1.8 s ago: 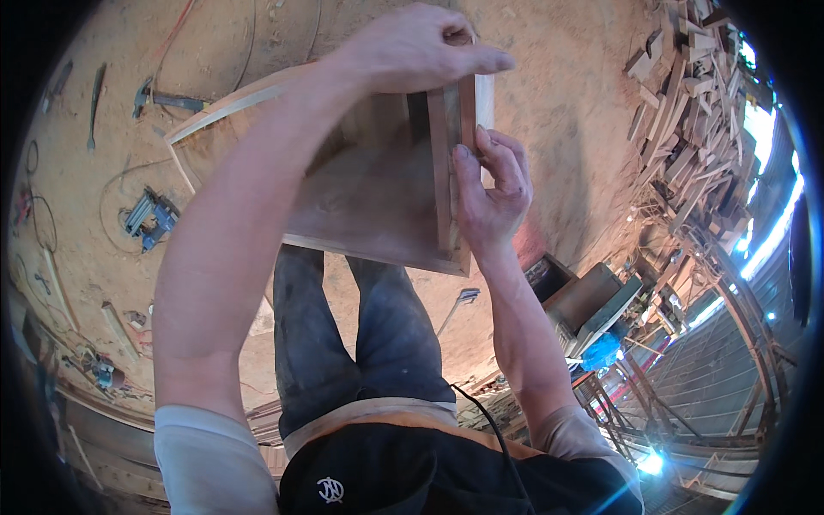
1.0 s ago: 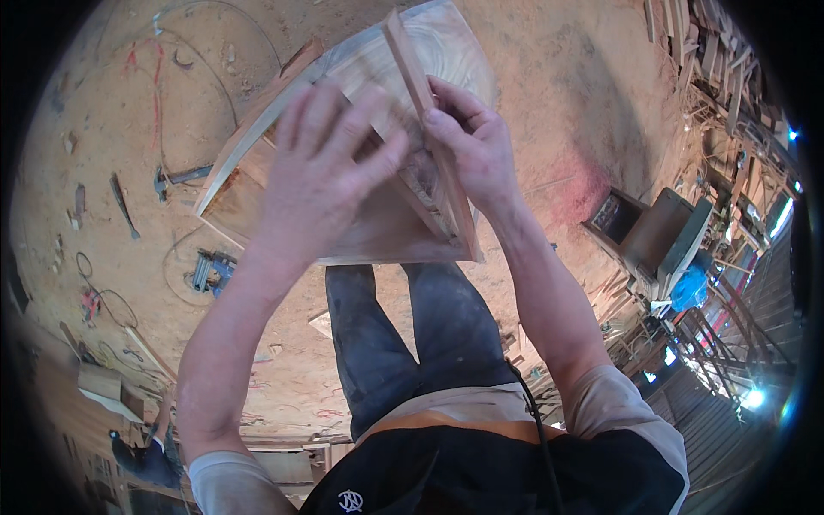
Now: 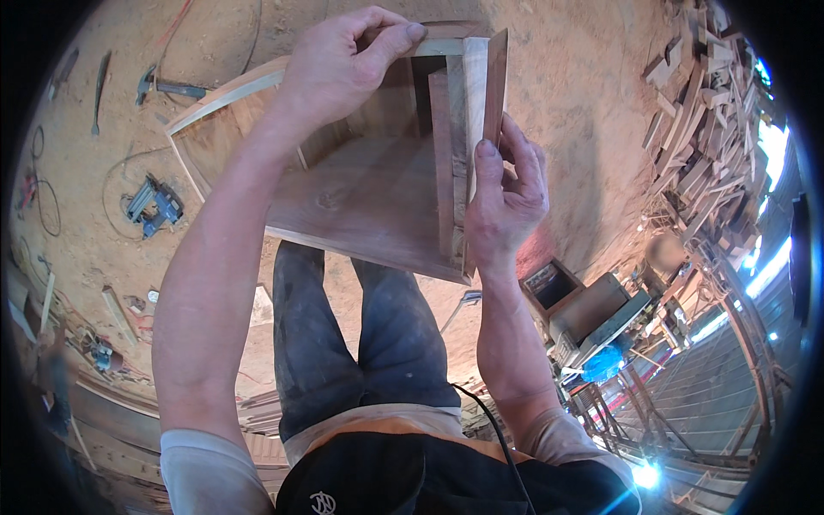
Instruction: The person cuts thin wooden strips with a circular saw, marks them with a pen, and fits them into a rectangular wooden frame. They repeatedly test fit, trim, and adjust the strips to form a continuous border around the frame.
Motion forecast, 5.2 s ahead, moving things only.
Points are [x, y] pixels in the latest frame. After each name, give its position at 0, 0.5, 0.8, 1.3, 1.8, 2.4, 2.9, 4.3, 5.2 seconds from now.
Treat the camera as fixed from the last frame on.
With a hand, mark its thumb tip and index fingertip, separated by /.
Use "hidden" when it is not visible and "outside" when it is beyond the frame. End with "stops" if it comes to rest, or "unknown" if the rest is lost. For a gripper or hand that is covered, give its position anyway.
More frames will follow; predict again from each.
short thin wooden strip: [489, 144] [478, 143] [480, 134] [451, 108] [442, 103] [437, 179] [429, 169] [468, 189] [412, 116]
left hand: [411, 30]/[406, 32] [419, 33]/[407, 41] [423, 29]/[407, 36] [441, 22]/[444, 15] [434, 11]/[435, 10] [428, 20]/[427, 16] [270, 122]/[271, 109] [443, 281]/[428, 268] [441, 208]/[420, 201]
right hand: [479, 148]/[493, 117] [471, 146]/[486, 118] [471, 140]/[486, 116] [449, 129]/[466, 105] [440, 124]/[455, 102] [440, 233]/[447, 213] [450, 248]/[478, 215] [483, 218]/[492, 171] [423, 141]/[435, 106]

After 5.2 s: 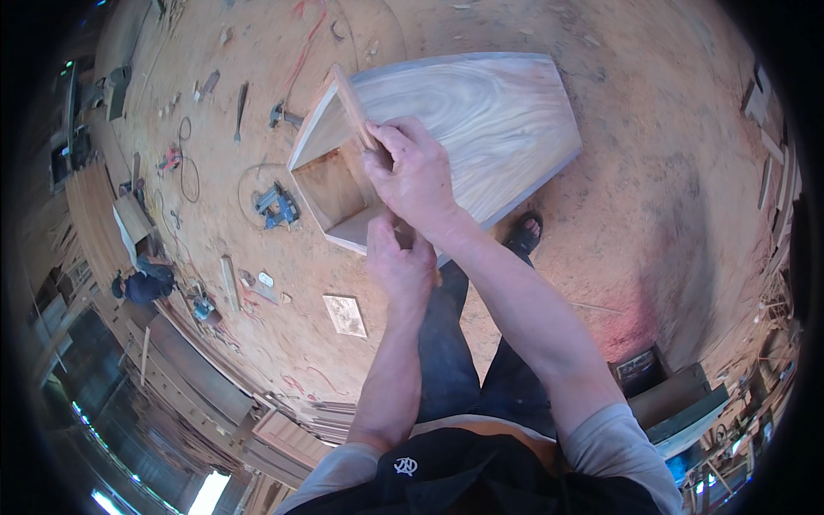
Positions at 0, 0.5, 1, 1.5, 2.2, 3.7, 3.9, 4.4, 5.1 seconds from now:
short thin wooden strip: [368, 139] [378, 150] [396, 143] [430, 150] [637, 157] [406, 176] [398, 249] [351, 317] [389, 329]
blue pneumatic nail gun: [274, 206] [274, 206] [274, 206] [274, 206] [272, 205] [536, 289] [538, 274] [541, 257] [527, 289]
left hand: [421, 220]/[397, 210] [431, 207]/[410, 203] [440, 199]/[417, 193] [338, 264]/[330, 260] [294, 224]/[287, 213] [554, 277]/[545, 289] [555, 256]/[548, 268] [553, 237]/[545, 249] [421, 367]/[405, 371]
right hand: [371, 155]/[371, 129] [377, 148]/[369, 123] [445, 184]/[412, 180] [464, 172]/[437, 175] [647, 207]/[611, 186] [422, 194]/[403, 188] [406, 249]/[390, 241] [366, 315]/[346, 304] [355, 296]/[340, 285]

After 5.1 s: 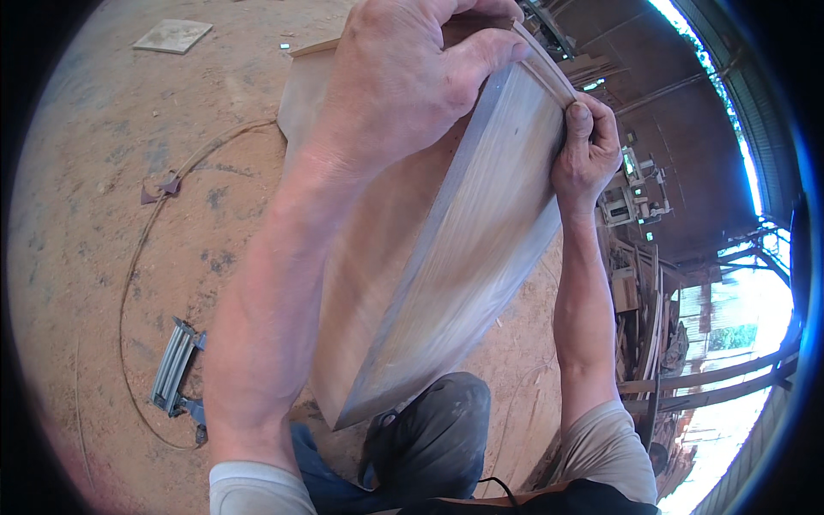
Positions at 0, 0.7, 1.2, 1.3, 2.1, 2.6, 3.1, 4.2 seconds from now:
short thin wooden strip: [561, 88] [562, 78] [567, 78] [567, 77] [481, 27] outside outside [589, 70]
left hand: [514, 38]/[504, 11] [466, 6]/[512, 13] [496, 13]/outside [493, 20]/outside outside outside outside [596, 102]/[600, 86]
right hand: [570, 101]/[566, 98] [578, 93]/[576, 78] [570, 92]/[569, 81] [563, 91]/[564, 80] [537, 88]/[523, 82] [554, 107]/[540, 80] [569, 95]/[570, 45] [559, 63]/[573, 29]

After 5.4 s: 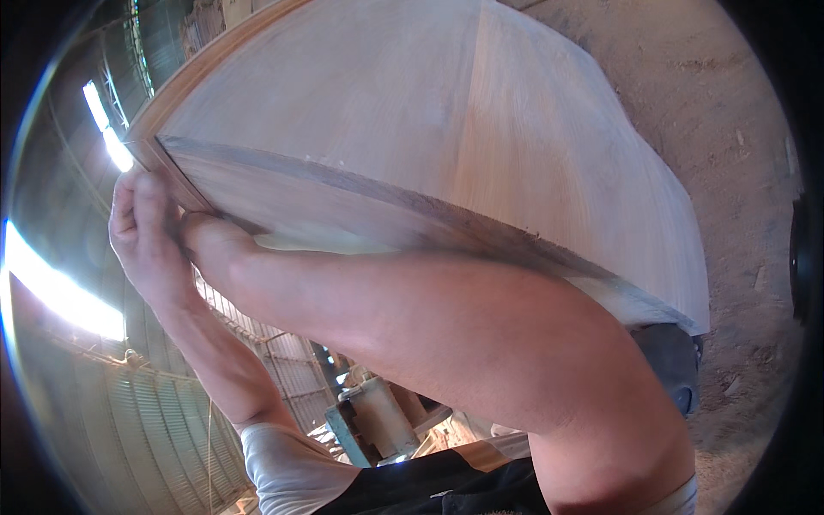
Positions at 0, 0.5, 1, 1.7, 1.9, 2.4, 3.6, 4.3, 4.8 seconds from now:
short thin wooden strip: [187, 200] [194, 189] [217, 161] [277, 82] [306, 61] [327, 4] [519, 256] [519, 256] hidden
left hand: [156, 176]/[152, 166] [149, 176]/[161, 159] [193, 173]/[180, 150] [210, 170]/[208, 150] [218, 195]/[213, 168] [295, 239]/[275, 219] [548, 374]/[553, 365] [249, 479]/[246, 462] [201, 494]/[192, 486]
right hand: [227, 242]/[193, 223] [233, 256]/[202, 238] [250, 253]/[221, 241] [270, 263]/[253, 258] [292, 246]/[273, 240] [311, 198]/[284, 191] [406, 255]/[348, 218] outside/[644, 494] [421, 372]/[445, 343]

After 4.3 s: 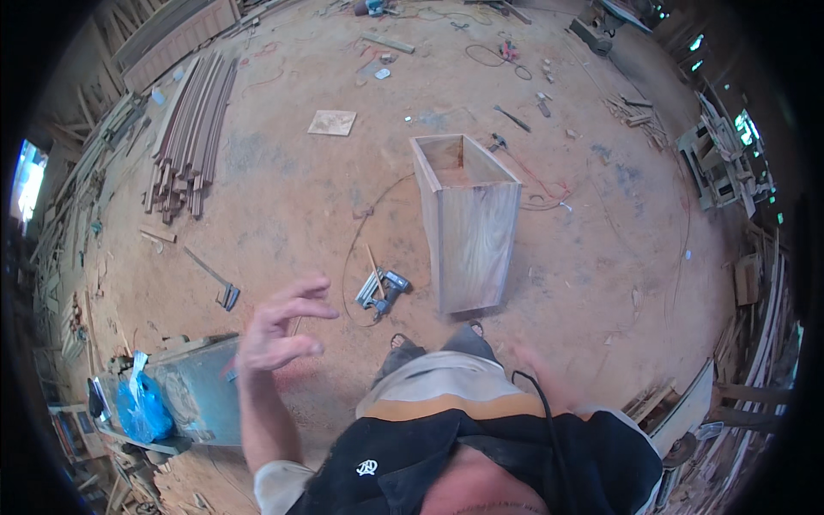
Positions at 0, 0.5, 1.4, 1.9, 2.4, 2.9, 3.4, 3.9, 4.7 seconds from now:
left hand: [324, 358]/[332, 317] [244, 453]/[262, 400] [273, 240]/[280, 249] [254, 119]/[252, 125] [326, 68]/[324, 73] [380, 37]/[377, 40] [468, 0]/[465, 2] [487, 5]/[484, 5] [498, 15]/[495, 16]
right hand: [504, 343]/[508, 339] [434, 270]/[435, 264] outside outside outside [458, 19]/[462, 25] [495, 38]/[494, 44] [539, 25]/[541, 31] [489, 4]/[486, 8]

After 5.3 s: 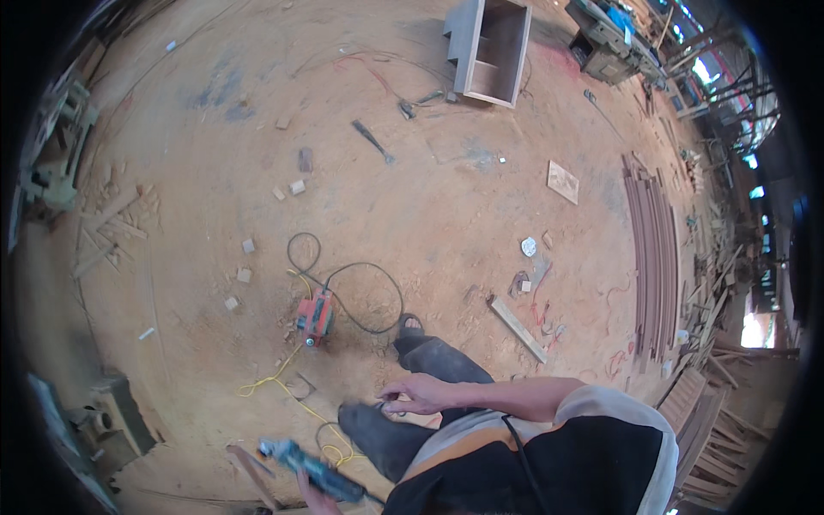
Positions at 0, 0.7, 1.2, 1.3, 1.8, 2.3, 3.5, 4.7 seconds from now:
teal angle grinder with orange sanding disc: [309, 469] [481, 25] [520, 14] [518, 9] outside outside outside outside
left hand: [302, 462]/[302, 454] [484, 21]/[474, 30] [511, 2]/[513, 14] outside/[513, 10] outside outside outside outside
right hand: [389, 410]/[381, 397] [503, 84]/[512, 48] [555, 42]/[533, 42] [553, 36]/[530, 40] [531, 21]/[519, 11] [519, 7]/[520, 1] stops

